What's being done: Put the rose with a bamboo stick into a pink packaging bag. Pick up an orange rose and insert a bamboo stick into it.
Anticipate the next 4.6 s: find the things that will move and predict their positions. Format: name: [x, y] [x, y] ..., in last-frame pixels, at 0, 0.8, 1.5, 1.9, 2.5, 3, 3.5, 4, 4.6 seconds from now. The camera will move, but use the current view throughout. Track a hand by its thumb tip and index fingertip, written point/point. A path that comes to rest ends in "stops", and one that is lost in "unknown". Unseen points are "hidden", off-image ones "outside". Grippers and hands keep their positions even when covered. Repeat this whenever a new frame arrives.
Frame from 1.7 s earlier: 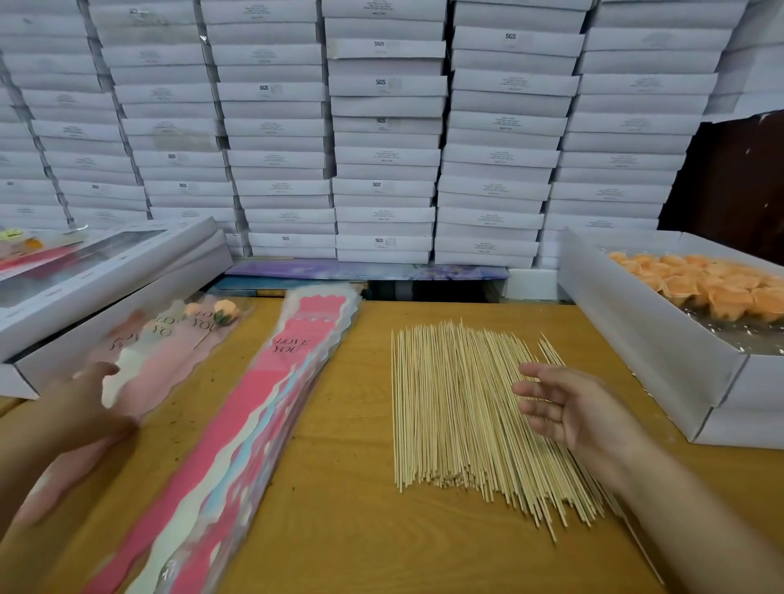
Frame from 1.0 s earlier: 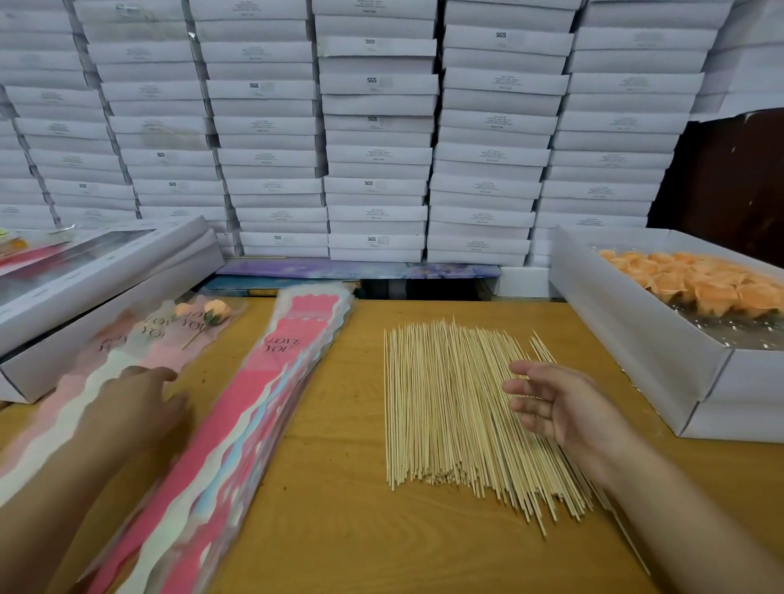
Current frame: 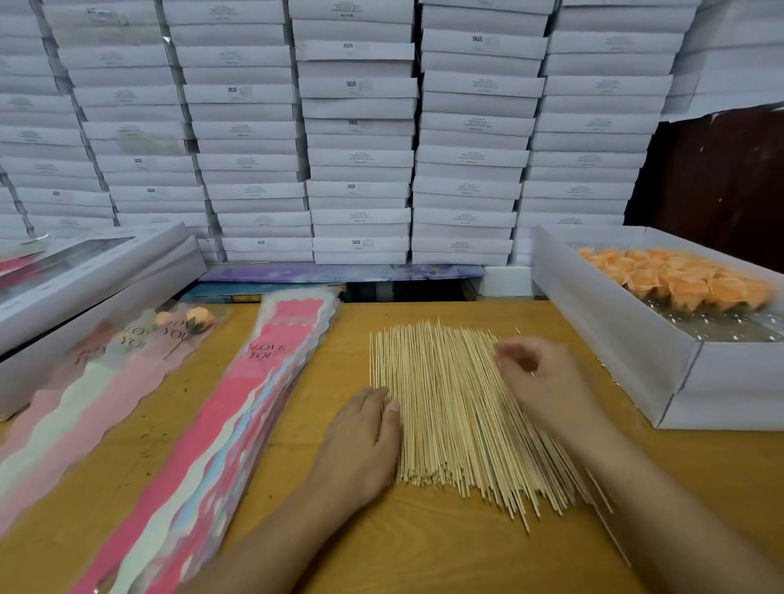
orange rose head: [688, 293] [687, 286] [671, 283] [683, 274] [464, 371] [424, 412] [398, 394] [386, 385] [377, 376]
left hand: [393, 400]/[387, 383] [387, 397]/[388, 383] [387, 396]/[391, 386] [388, 399]/[391, 409] [412, 413]/[392, 367] [424, 434]/[435, 404] [415, 407]/[412, 397] [407, 394]/[404, 388] [396, 389]/[391, 380]
right hand: [496, 357]/[483, 342] [674, 310]/[688, 285] [663, 308]/[666, 297] [690, 282]/[685, 274] [455, 370]/[438, 355] [405, 418]/[395, 379] [455, 390]/[450, 371] [468, 424]/[500, 453] [486, 413]/[499, 433]

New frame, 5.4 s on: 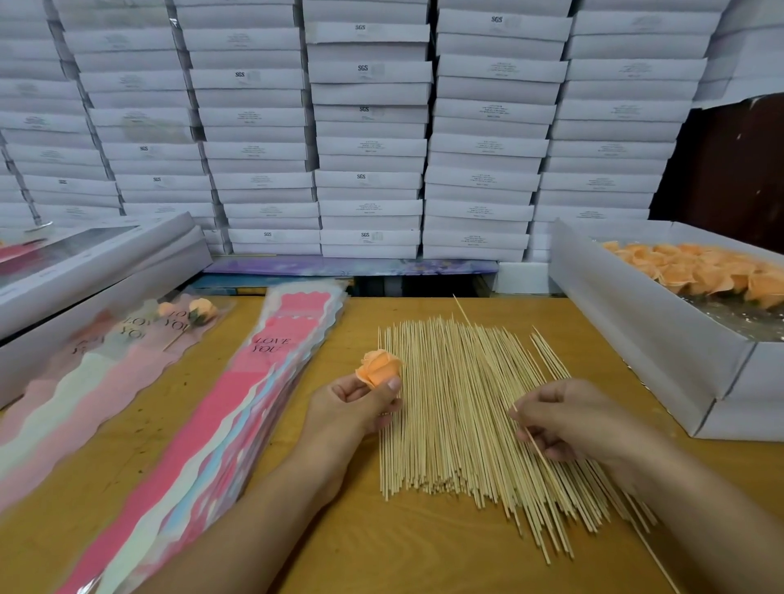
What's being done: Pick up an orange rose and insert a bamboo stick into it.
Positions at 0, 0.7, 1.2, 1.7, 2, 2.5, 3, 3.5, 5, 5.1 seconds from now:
orange rose head: [379, 369] [366, 342] [355, 337] [351, 338] [355, 338] [346, 337] [349, 338] [350, 337] [346, 343] [346, 343]
thin bamboo stick: [514, 407] [528, 383] [514, 419] [514, 419] [515, 420] [515, 416] [513, 417] [512, 417] [506, 410] [506, 410]
left hand: [399, 383]/[398, 374] [380, 349]/[388, 353] [370, 342]/[380, 344] [364, 341]/[375, 343] [368, 342]/[378, 344] [359, 340]/[370, 342] [362, 340]/[373, 344] stops
right hand: [511, 417]/[508, 422] [540, 403]/[527, 398] [548, 439]/[537, 443] [548, 441]/[541, 448] [545, 439]/[539, 445] [548, 436]/[545, 445] [546, 436]/[542, 441] [544, 438]/[540, 445] [530, 424]/[535, 440] [531, 423]/[531, 440]

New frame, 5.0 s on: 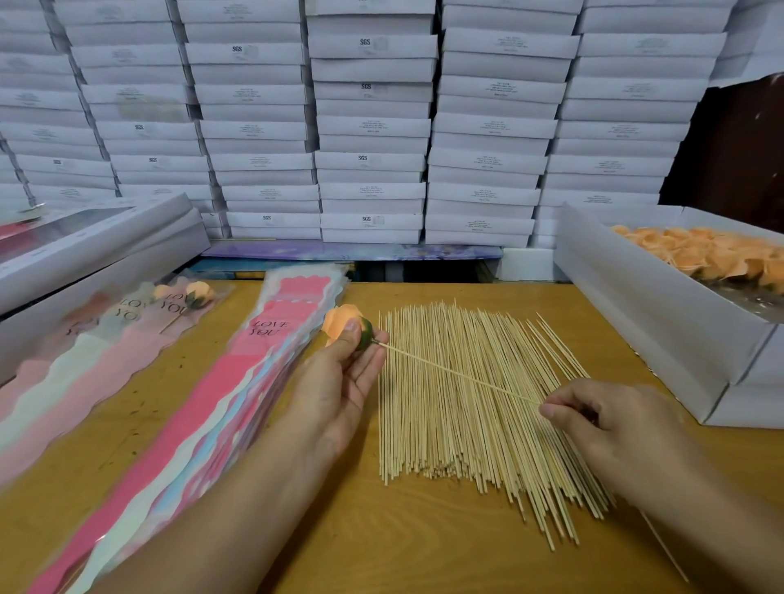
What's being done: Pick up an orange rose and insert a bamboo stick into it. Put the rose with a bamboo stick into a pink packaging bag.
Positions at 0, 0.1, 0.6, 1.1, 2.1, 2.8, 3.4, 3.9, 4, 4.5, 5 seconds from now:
orange rose head: [345, 325] [346, 324] [348, 327] [348, 320] [455, 236] [456, 234] [451, 235] [451, 239] [456, 240] [499, 213] [514, 212]
thin bamboo stick: [511, 393] [511, 394] [511, 391] [511, 401] [532, 419] [534, 418] [531, 418] [533, 422] [534, 422] [541, 409] [544, 405]
hot pink LOVE YOU packaging bag: [213, 397] [213, 397] [213, 397] [213, 397] [213, 397] [191, 407] [185, 403] [210, 412] [232, 411] [419, 438] [498, 499]
left hand: [362, 327]/[372, 329] [361, 328]/[372, 329] [364, 329]/[375, 330] [361, 320]/[375, 324] [258, 329]/[231, 321] [249, 362]/[209, 353] [218, 363]/[212, 354] [224, 358]/[230, 346] [241, 357]/[249, 337] [413, 409]/[419, 374] [475, 502]/[476, 473]
right hand: [535, 408]/[541, 424] [536, 407]/[536, 424] [547, 400]/[552, 427] [538, 413]/[539, 442] [539, 461]/[518, 445] [535, 455]/[519, 444] [535, 454]/[514, 439] [538, 457]/[521, 447] [535, 458]/[522, 449] [539, 432]/[514, 414] [541, 425]/[522, 406]

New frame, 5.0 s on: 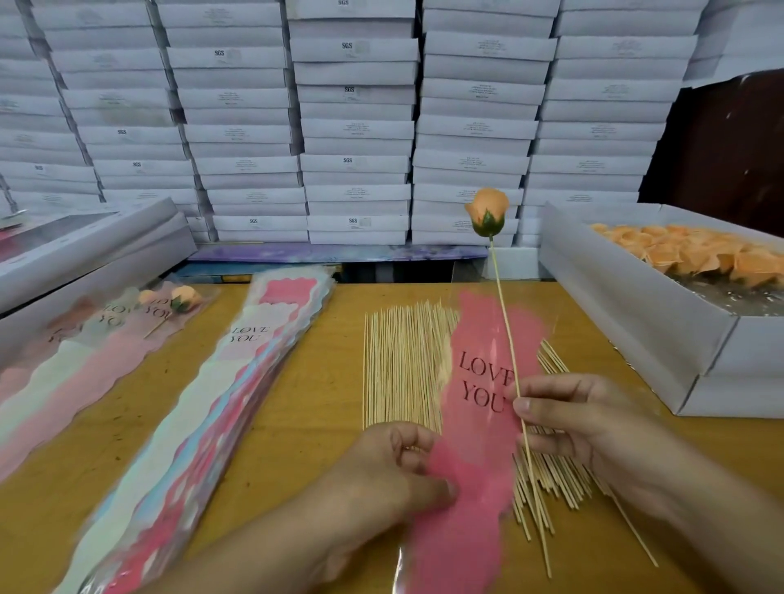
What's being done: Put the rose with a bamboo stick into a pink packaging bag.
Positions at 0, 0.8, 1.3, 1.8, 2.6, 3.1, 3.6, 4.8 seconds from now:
orange rose head: [488, 212] [453, 228] [438, 237] [447, 232] [512, 95] [465, 123] [496, 111] [507, 103]
thin bamboo stick: [519, 399] [503, 412] [495, 417] [501, 414] [483, 261] [458, 285] [475, 266] [490, 262]
hot pink LOVE YOU packaging bag: [468, 490] [462, 516] [461, 523] [443, 527] [432, 551] [432, 550] [431, 546] [427, 535]
left hand: [454, 495]/[455, 467] [450, 413]/[447, 394] [453, 408]/[452, 396] [458, 420]/[439, 395] [467, 447]/[450, 421] [465, 443]/[450, 420] [459, 445]/[447, 421] [446, 427]/[428, 408]
right hand: [516, 419]/[498, 401] [505, 441]/[486, 423] [499, 452]/[480, 431] [500, 441]/[483, 415] [475, 246]/[473, 241] [447, 285]/[444, 280] [463, 271]/[461, 268] [478, 267]/[475, 263]

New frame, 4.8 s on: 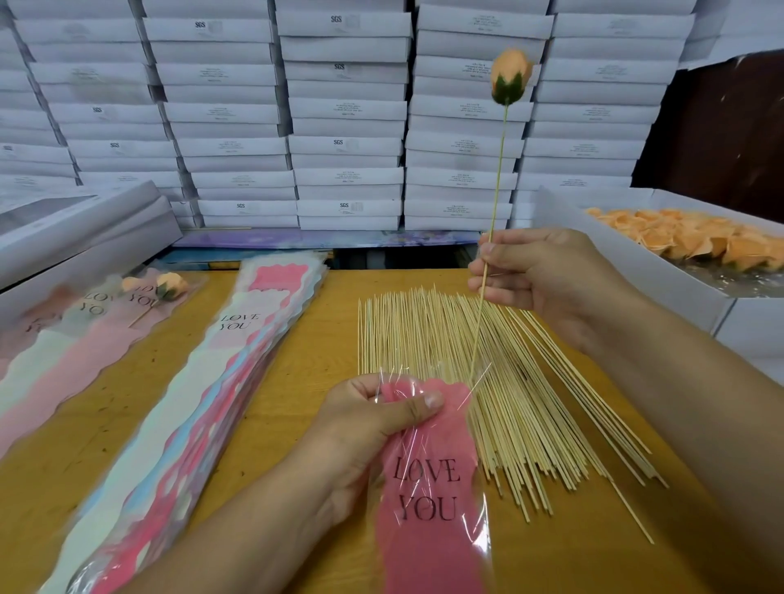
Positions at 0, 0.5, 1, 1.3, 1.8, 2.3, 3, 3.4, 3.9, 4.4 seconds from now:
orange rose head: [510, 76] [492, 75] [496, 61] [465, 82] [451, 88] [418, 133] [414, 156] [421, 170] [417, 200] [438, 219]
thin bamboo stick: [489, 245] [472, 243] [451, 233] [437, 247] [433, 255] [421, 297] [414, 331] [418, 353] [412, 393] [428, 414]
hot pink LOVE YOU packaging bag: [430, 521] [425, 519] [426, 532] [427, 530] [434, 520] [431, 513] [437, 505] [432, 513] [428, 511] [441, 522]
left hand: [446, 412]/[425, 393] [442, 411]/[418, 391] [459, 431]/[440, 408] [453, 421]/[434, 404] [443, 400]/[425, 382] [435, 381]/[436, 391] [425, 380]/[427, 381] [434, 388]/[432, 391] [430, 384]/[425, 387] [444, 399]/[442, 405]
right hand: [477, 250]/[474, 246] [460, 254]/[458, 250] [438, 242]/[439, 236] [425, 252]/[424, 248] [421, 270]/[419, 266] [409, 305]/[409, 300] [402, 322]/[404, 328] [410, 285]/[409, 296] [405, 311]/[404, 320] [424, 273]/[423, 285]

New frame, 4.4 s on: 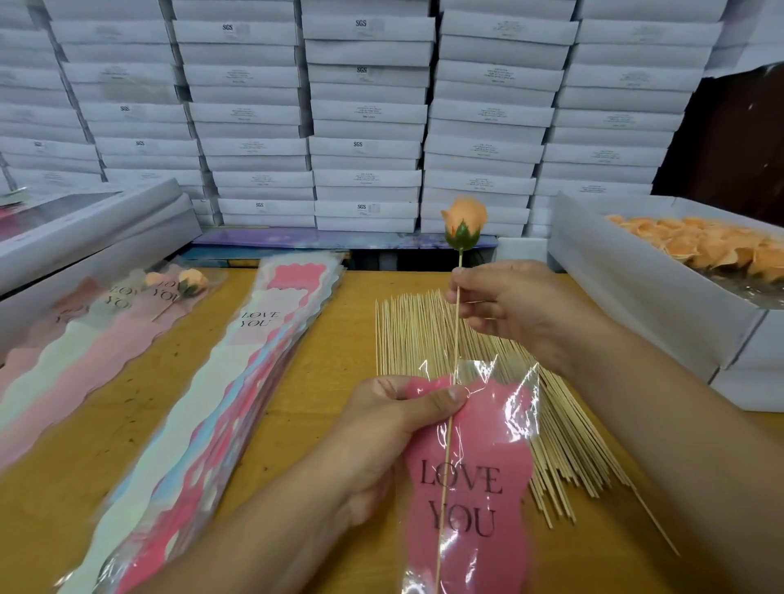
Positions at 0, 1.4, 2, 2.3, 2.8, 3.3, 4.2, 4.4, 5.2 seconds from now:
orange rose head: [464, 223] [446, 299] [434, 342] [426, 343] [427, 344] [425, 397] [421, 405] [418, 402] [467, 326]
thin bamboo stick: [450, 416] [446, 474] [448, 491] [438, 493] [427, 492] [420, 519] [422, 519] [423, 519] [462, 441]
hot pink LOVE YOU packaging bag: [466, 524] [456, 521] [455, 519] [445, 515] [434, 511] [427, 512] [429, 507] [428, 502] [460, 466]
left hand: [469, 402]/[466, 408] [465, 395]/[457, 396] [454, 392]/[451, 397] [449, 371]/[447, 392] [446, 365]/[446, 386] [439, 365]/[442, 379] [434, 365]/[427, 352] [427, 363]/[421, 350] [449, 368]/[449, 366]
right hand: [449, 277]/[448, 288] [448, 267]/[457, 261] [426, 324]/[419, 312] [415, 327]/[417, 317] [429, 301]/[415, 325] [415, 306]/[396, 331] [433, 316]/[427, 306] [442, 349]/[438, 341] [448, 394]/[437, 389]

